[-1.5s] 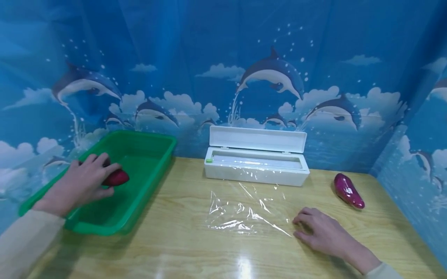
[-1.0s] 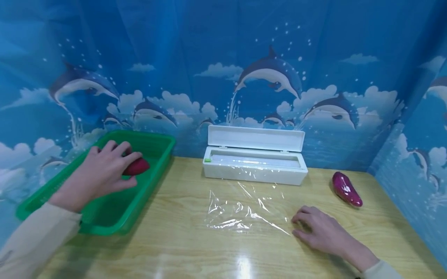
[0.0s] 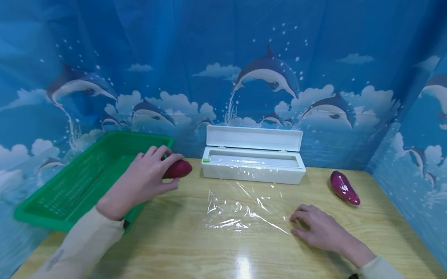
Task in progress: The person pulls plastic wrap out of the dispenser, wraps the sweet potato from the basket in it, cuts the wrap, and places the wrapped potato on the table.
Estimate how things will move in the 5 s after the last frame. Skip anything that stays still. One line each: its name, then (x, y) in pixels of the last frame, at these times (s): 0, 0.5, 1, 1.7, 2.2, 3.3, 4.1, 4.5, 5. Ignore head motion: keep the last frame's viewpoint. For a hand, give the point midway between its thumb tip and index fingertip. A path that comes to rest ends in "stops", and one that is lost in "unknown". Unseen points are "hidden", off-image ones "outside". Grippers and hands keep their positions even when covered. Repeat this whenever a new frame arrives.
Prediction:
purple-red sweet potato: (175, 168) (191, 170) (220, 181) (247, 191) (257, 195) (254, 204) (251, 206) stops
clear plastic wrap sheet: (247, 205) (247, 205) (247, 205) (247, 205) (247, 205) (258, 198) (251, 197) stops
left hand: (179, 172) (194, 171) (224, 183) (250, 192) (261, 196) (258, 201) (212, 225) stops
right hand: (290, 228) (290, 228) (290, 228) (290, 227) (290, 228) (300, 223) (298, 236) (299, 232) (300, 220)

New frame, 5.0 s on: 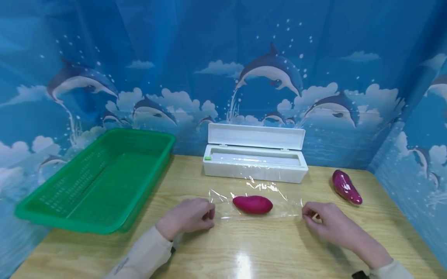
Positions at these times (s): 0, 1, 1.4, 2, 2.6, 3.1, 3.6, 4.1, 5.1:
purple-red sweet potato: (253, 205) (253, 200) (252, 195) (253, 196) (255, 196) (255, 194) (254, 192) (253, 188) (253, 183)
clear plastic wrap sheet: (256, 195) (256, 192) (256, 188) (255, 187) (257, 186) (257, 184) (256, 183) (256, 181) (255, 177)
left hand: (211, 223) (212, 196) (213, 187) (214, 178) (254, 199) (252, 195) (251, 192) (249, 188) (246, 183)
right hand: (302, 220) (302, 206) (299, 196) (294, 193) (295, 196) (293, 188) (262, 193) (260, 191) (258, 185)

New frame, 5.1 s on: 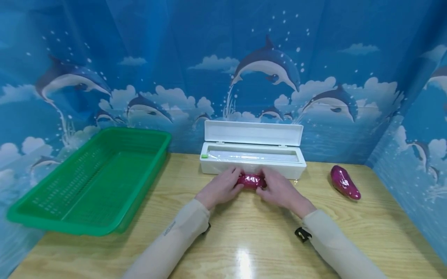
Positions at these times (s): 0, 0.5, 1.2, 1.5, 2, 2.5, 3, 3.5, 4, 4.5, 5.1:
clear plastic wrap sheet: (251, 177) (253, 176) (253, 177) (253, 178) (239, 180) stops
left hand: (243, 181) (244, 179) (243, 180) (242, 181) (225, 168) (208, 157) stops
right hand: (256, 183) (256, 182) (255, 181) (257, 184) (264, 182) (253, 163) (226, 155) (212, 155) (207, 155) (210, 158) (215, 160)

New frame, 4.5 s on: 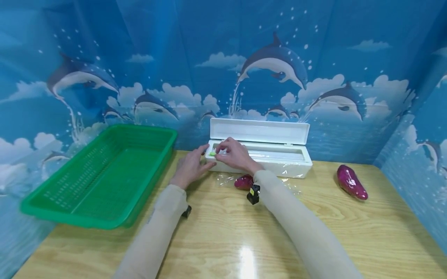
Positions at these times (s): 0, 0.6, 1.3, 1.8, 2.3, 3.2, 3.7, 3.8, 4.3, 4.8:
green slide cutter: (212, 153) (218, 154) (223, 154) (222, 153) (227, 154) (256, 157) (268, 158) (274, 158) (284, 160) (286, 159)
right hand: (215, 155) (221, 158) (224, 158) (221, 157) (224, 158) (254, 161) (266, 163) (272, 163) (283, 164) (284, 164)

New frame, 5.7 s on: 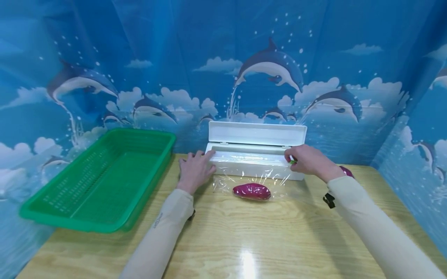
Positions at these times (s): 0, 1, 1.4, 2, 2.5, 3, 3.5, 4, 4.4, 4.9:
clear plastic wrap sheet: (252, 182) (252, 182) (252, 182) (252, 182) (250, 184) (254, 186) (254, 189) (252, 195) (252, 193) (255, 195)
green slide cutter: (293, 162) (300, 163) (304, 162) hidden hidden hidden (305, 162) stops
right hand: (290, 167) (299, 167) (303, 167) (288, 170) (287, 175) (283, 177) (284, 190) (279, 219) (268, 217) (271, 225)

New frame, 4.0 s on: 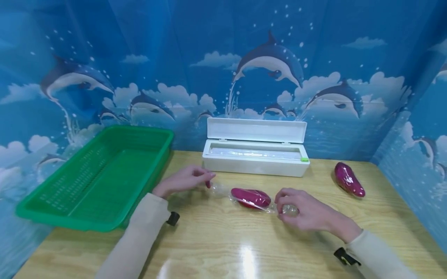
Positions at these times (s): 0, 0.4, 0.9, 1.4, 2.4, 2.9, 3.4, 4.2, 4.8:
left hand: (213, 181) (218, 182) (244, 190) (252, 198) (246, 196) (245, 200) (245, 199) (228, 191) (224, 193)
right hand: (279, 216) (267, 215) (270, 223) (273, 209) (268, 203) (266, 204) (277, 198) (257, 202) (256, 205)

